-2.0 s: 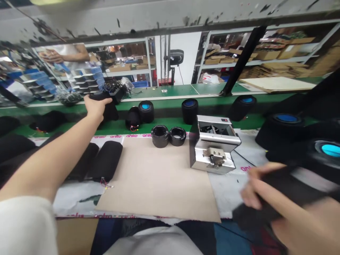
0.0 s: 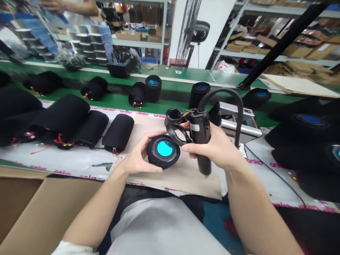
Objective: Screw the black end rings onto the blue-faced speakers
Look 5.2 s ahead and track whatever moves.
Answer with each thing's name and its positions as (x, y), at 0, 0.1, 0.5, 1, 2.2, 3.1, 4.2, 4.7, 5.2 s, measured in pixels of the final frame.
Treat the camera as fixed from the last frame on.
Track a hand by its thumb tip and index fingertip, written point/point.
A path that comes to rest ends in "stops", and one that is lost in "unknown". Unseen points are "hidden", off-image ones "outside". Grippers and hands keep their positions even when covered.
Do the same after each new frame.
black speaker with blue face: (164, 152) (163, 152) (156, 149) (171, 150) (175, 152) (195, 153) (212, 157) stops
black corded electric screwdriver: (201, 142) (199, 143) (192, 151) (200, 141) (199, 143) outside hidden hidden outside
black plastic end ring: (177, 130) (179, 132) (174, 141) (175, 149) (173, 151) (177, 153) (191, 155) stops
left hand: (164, 172)/(162, 132) (160, 173)/(159, 132) (177, 171)/(140, 138) (170, 170)/(167, 134) (175, 171)/(167, 133) (204, 166)/(194, 136) (225, 173)/(212, 140) (226, 172)/(215, 140) (225, 173)/(211, 140)
right hand: (178, 146)/(183, 127) (177, 142)/(184, 127) (176, 154)/(177, 135) (187, 161)/(180, 135) (183, 164)/(185, 137) outside unknown

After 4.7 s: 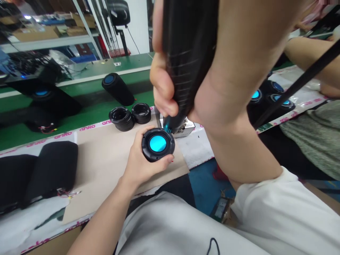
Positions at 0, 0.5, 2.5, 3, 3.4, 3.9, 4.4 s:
black corded electric screwdriver: hidden (242, 57) hidden hidden hidden (202, 80) (213, 73)
left hand: (173, 154)/(155, 128) (172, 155)/(153, 128) (172, 152)/(155, 128) (173, 152)/(159, 133) (171, 154)/(154, 128) (177, 164)/(151, 127) (175, 163)/(153, 128)

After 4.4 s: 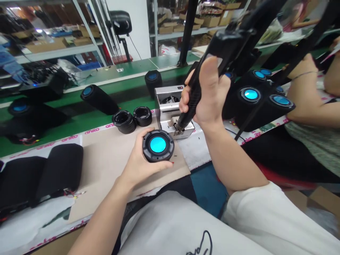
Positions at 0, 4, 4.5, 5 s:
black speaker with blue face: hidden (104, 155) (114, 156) (113, 159)
black corded electric screwdriver: (205, 78) (226, 77) (125, 115) (137, 122)
black plastic end ring: (123, 118) (123, 118) (121, 122) (118, 124)
left hand: (174, 163)/(153, 130) (121, 165)/(83, 134) (129, 163)/(97, 144) (129, 167)/(103, 143)
right hand: (215, 37)/(190, 84) (211, 41)/(208, 60) (116, 128)/(118, 113) (113, 141)/(121, 109)

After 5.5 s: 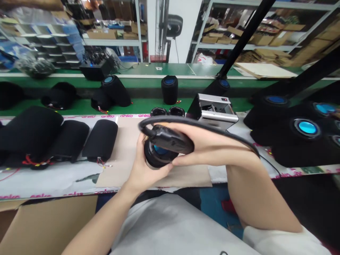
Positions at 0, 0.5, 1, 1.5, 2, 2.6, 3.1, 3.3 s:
black speaker with blue face: (159, 154) (169, 151) stops
black corded electric screwdriver: (173, 140) (191, 148) (205, 141) (203, 141) (196, 148) (197, 144) (197, 145) (195, 145)
black plastic end ring: (161, 149) (170, 149) stops
left hand: (173, 164)/(152, 130) (186, 170)/(155, 134) (183, 167)/(158, 136) (184, 170)/(161, 133) (186, 169)/(163, 133) (186, 167)/(166, 132) stops
right hand: (171, 163)/(155, 128) (168, 170)/(179, 139) (177, 158)/(189, 134) (179, 167)/(184, 135) (173, 168)/(183, 132) (178, 165)/(182, 134) (175, 165)/(181, 131) (173, 164)/(178, 134)

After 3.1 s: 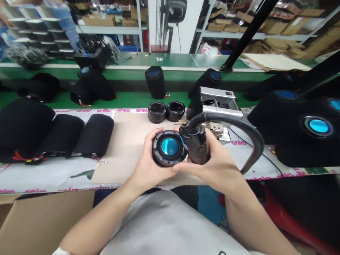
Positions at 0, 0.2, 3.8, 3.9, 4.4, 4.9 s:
black speaker with blue face: (169, 149) (168, 149) (194, 147) stops
black corded electric screwdriver: (196, 144) (193, 144) hidden hidden (287, 87) (332, 78)
black plastic end ring: (169, 147) (169, 148) (194, 146) stops
left hand: (183, 169)/(162, 130) (182, 168)/(163, 131) (208, 161)/(194, 130) (208, 161)/(193, 129) (207, 173)/(192, 128) (210, 178)/(188, 127)

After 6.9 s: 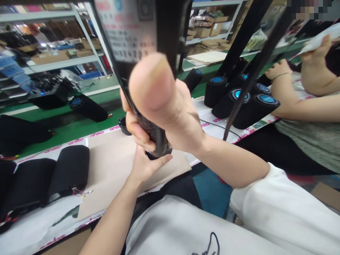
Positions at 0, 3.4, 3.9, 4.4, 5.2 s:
black speaker with blue face: hidden hidden (98, 140) (138, 143) (36, 202)
black corded electric screwdriver: hidden hidden (221, 118) (233, 78) (130, 128)

